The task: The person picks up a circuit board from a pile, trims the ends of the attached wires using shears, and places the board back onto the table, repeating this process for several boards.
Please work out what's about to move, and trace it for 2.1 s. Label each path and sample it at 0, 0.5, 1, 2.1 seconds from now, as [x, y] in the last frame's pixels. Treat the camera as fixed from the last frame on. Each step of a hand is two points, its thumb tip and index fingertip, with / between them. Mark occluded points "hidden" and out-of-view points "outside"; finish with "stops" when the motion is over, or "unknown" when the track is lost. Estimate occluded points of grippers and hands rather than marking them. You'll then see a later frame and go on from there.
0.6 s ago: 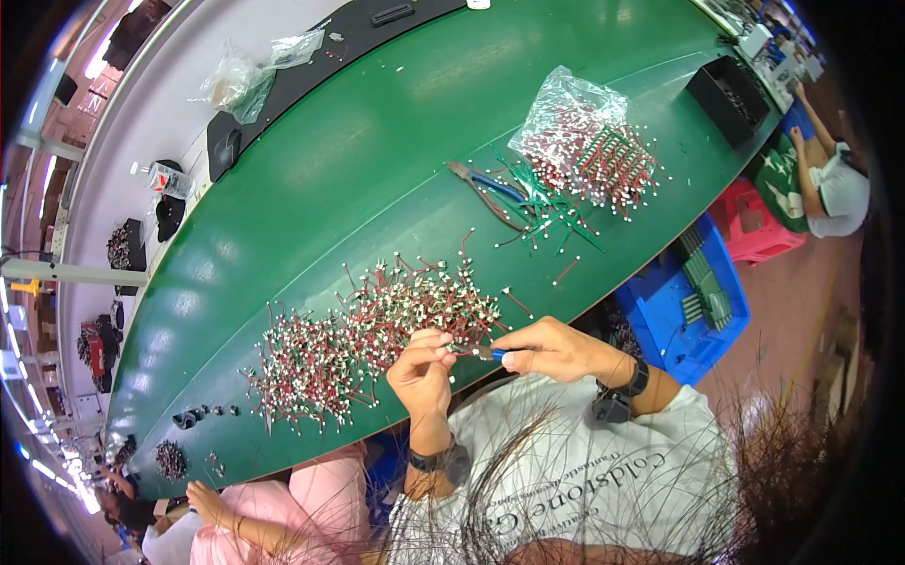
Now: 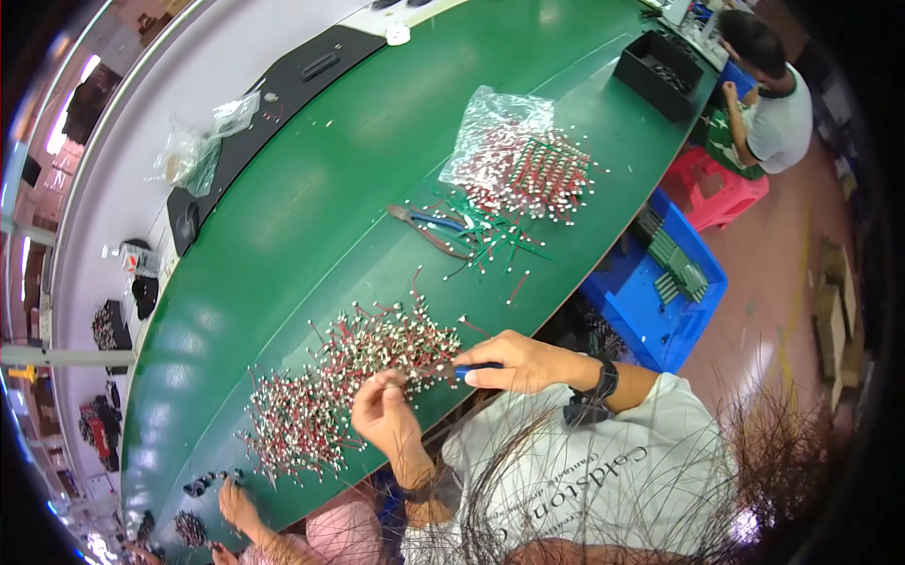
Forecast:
blue-handled shears: [460, 370] [490, 312] [551, 151] [596, 143]
green circuit board panel with red wires: [549, 171] [549, 171] [549, 171] [533, 194]
left hand: [392, 389]/[381, 380] [364, 378]/[330, 366] [393, 394]/[387, 384] [480, 256]/[473, 236]
right hand: [471, 380]/[458, 369] [496, 325]/[497, 298] [567, 165]/[571, 150] [565, 163]/[571, 156]

